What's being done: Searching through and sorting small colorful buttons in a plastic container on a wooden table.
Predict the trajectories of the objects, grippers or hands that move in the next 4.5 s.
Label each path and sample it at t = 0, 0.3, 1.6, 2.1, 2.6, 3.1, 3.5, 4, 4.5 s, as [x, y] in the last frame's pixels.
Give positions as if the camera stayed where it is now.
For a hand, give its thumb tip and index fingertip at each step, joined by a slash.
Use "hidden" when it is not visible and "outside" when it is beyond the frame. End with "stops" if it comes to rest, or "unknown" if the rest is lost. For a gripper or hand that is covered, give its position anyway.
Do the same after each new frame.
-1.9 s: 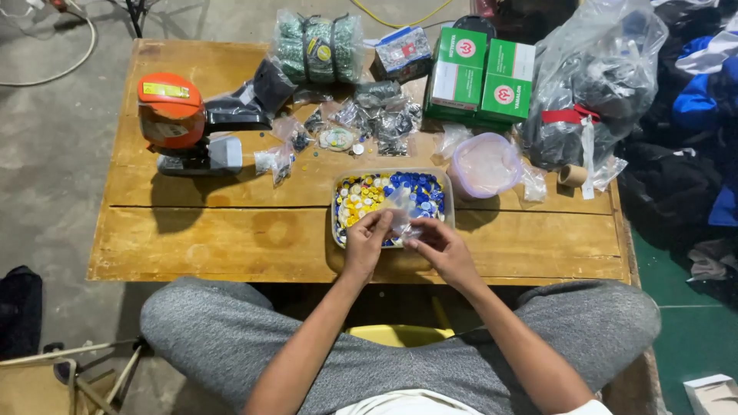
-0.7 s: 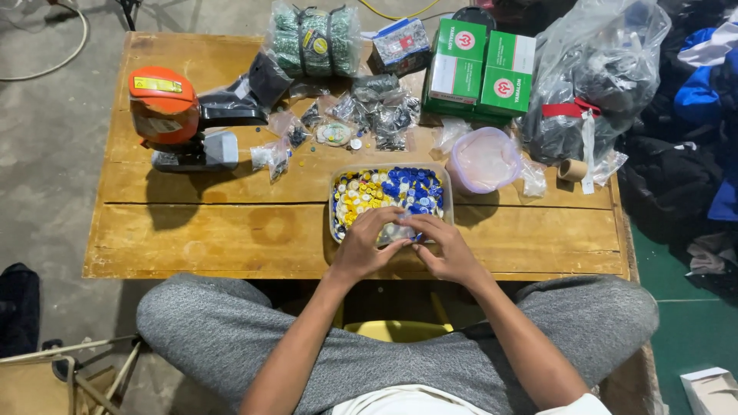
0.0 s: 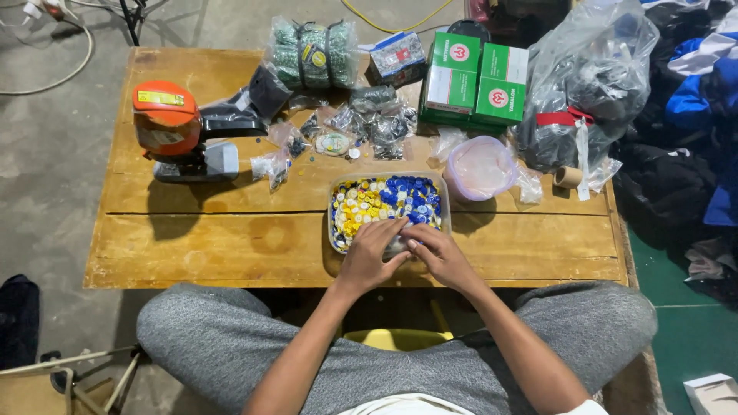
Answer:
small clear zip bag: [397, 242] [395, 243] [390, 232] [389, 244] [366, 218] [364, 213] [363, 214] [365, 217] [379, 242]
rectangular plastic container of colorful buttons: [389, 213] [389, 213] [389, 213] [389, 213] [389, 213] [389, 213] [389, 213] [390, 214] [396, 231]
left hand: [409, 254]/[410, 218] [408, 250]/[409, 221] [396, 249]/[392, 214] [393, 254]/[399, 231] [383, 224]/[369, 197] [378, 213]/[366, 195] [380, 216]/[368, 200] [386, 216]/[371, 201] [396, 249]/[383, 236]
right hand: [410, 240]/[398, 234] [404, 247]/[396, 234] [416, 243]/[401, 227] [410, 257]/[393, 238] [416, 223]/[411, 199] [417, 228]/[409, 211] [425, 215]/[414, 203] [408, 224]/[408, 204] [408, 257]/[411, 224]

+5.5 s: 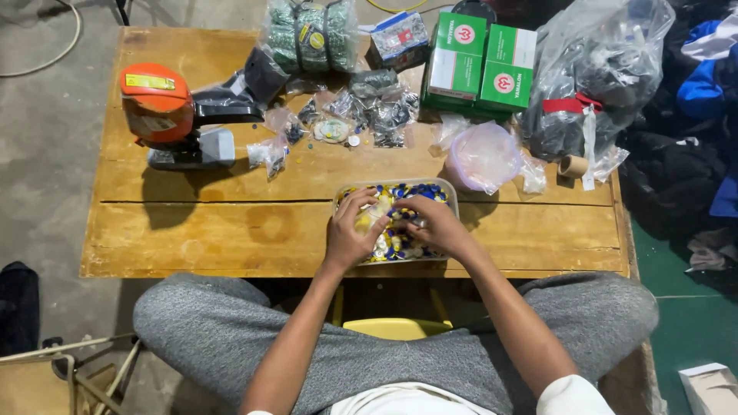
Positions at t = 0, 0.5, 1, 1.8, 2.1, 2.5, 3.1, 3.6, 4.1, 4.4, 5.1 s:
left hand: [389, 218]/[377, 204] [397, 225]/[385, 206] [399, 230]/[390, 209] [396, 227]/[388, 207] [395, 228]/[387, 207] [394, 226]/[387, 208] [384, 215]/[369, 195] [386, 216]/[371, 196] [390, 219]/[374, 199] [390, 221]/[376, 200] [398, 229]/[389, 210]
right hand: [405, 225]/[392, 203] [413, 225]/[413, 206] [415, 226]/[408, 212] [408, 230]/[400, 220] [407, 227]/[407, 219] [414, 220]/[410, 209] [389, 240]/[376, 224] [421, 218]/[404, 208] [419, 212]/[410, 195] [421, 213]/[415, 204] [411, 216]/[411, 202]

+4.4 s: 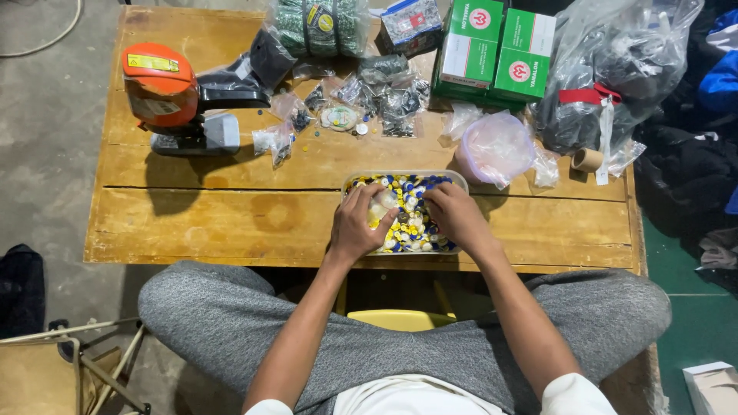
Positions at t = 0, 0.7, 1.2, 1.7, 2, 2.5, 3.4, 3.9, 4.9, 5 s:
small clear zip bag: [382, 205] [390, 214] [384, 209] [384, 205] [388, 208] [396, 217] [411, 219] [411, 217] [379, 208] [381, 206]
left hand: [399, 212]/[384, 190] [406, 220]/[397, 200] [401, 216]/[390, 197] [401, 216]/[380, 191] [406, 219]/[384, 192] [409, 226]/[400, 204] [406, 237]/[415, 203] [412, 240]/[415, 213] [399, 209]/[388, 198] [399, 206]/[388, 198]
right hand: [429, 203]/[423, 194] [420, 206]/[421, 193] [425, 200]/[415, 192] [424, 212]/[421, 205] [429, 212]/[418, 196] [421, 212]/[416, 196] [429, 210]/[425, 205] [430, 209]/[426, 207] [440, 193]/[436, 177] [434, 191]/[431, 176]

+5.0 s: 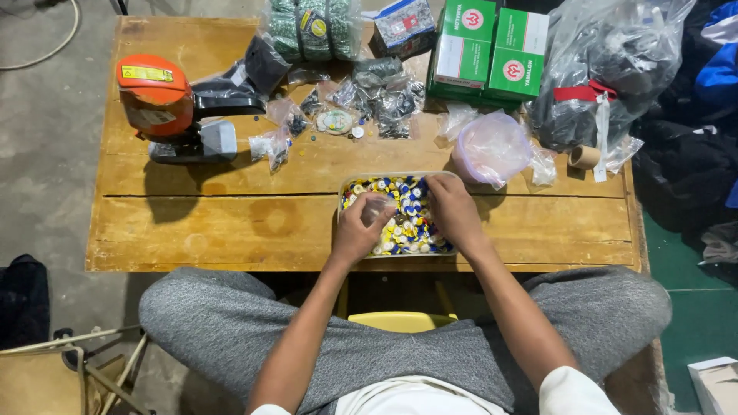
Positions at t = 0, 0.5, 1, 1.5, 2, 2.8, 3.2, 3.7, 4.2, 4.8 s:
small clear zip bag: [377, 209] [377, 208] [387, 215] [397, 221] [385, 215] [384, 213] [387, 218] stops
left hand: [396, 209]/[384, 201] [392, 207]/[388, 198] [401, 218]/[394, 207] [408, 231]/[405, 217] [398, 216]/[398, 208] [398, 216]/[397, 207] [402, 221]/[398, 211] [399, 228]/[400, 218] [399, 222]/[396, 214] [401, 221]/[397, 213]
right hand: [431, 192]/[427, 178] [421, 210]/[416, 198] [414, 210]/[411, 204] [406, 214]/[404, 210] [428, 190]/[426, 178] [422, 203]/[415, 191] [428, 198]/[425, 186] [411, 211]/[404, 206] [410, 207]/[402, 200] [425, 197]/[414, 184]

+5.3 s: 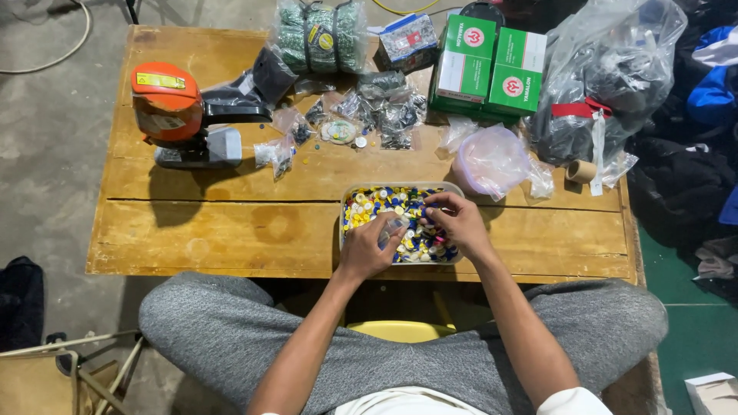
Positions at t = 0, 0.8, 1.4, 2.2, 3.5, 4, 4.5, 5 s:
right hand: [427, 212]/[427, 195] [416, 219]/[409, 213] [415, 207]/[410, 200] [434, 185]/[428, 170] [427, 225]/[423, 218] [435, 221]/[429, 212] [418, 230]/[409, 224] [434, 235]/[432, 229]

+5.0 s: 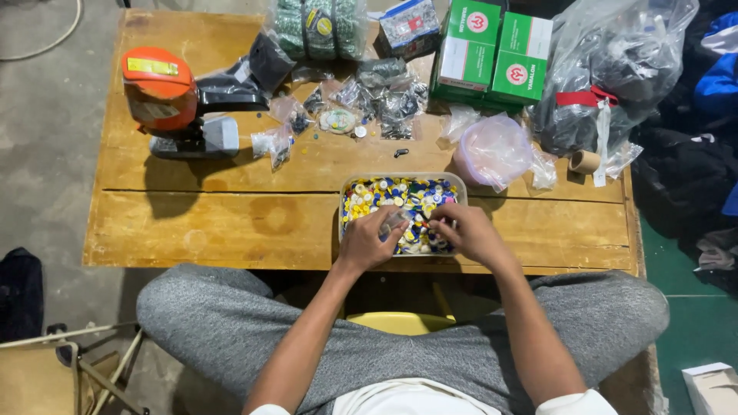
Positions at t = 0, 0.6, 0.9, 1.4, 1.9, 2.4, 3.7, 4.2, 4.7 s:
short black stick: [427, 224] [493, 205] stops
crumpled clear plastic bag: [494, 153] [521, 191] [520, 193] [527, 195] stops
left hand: [404, 227]/[401, 216] [404, 228]/[399, 219] [405, 227]/[400, 218] [404, 223]/[400, 217] [404, 224]/[401, 216] [404, 224]/[401, 217] [404, 223]/[402, 216] [409, 229]/[404, 214] [415, 238]/[408, 226]
right hand: [434, 226]/[432, 220] [494, 212]/[500, 208] [494, 196]/[495, 197] [439, 227]/[435, 216] [438, 203]/[432, 195] [432, 212]/[431, 195] [420, 206]/[413, 194] [412, 215]/[404, 207] [422, 205]/[414, 201]

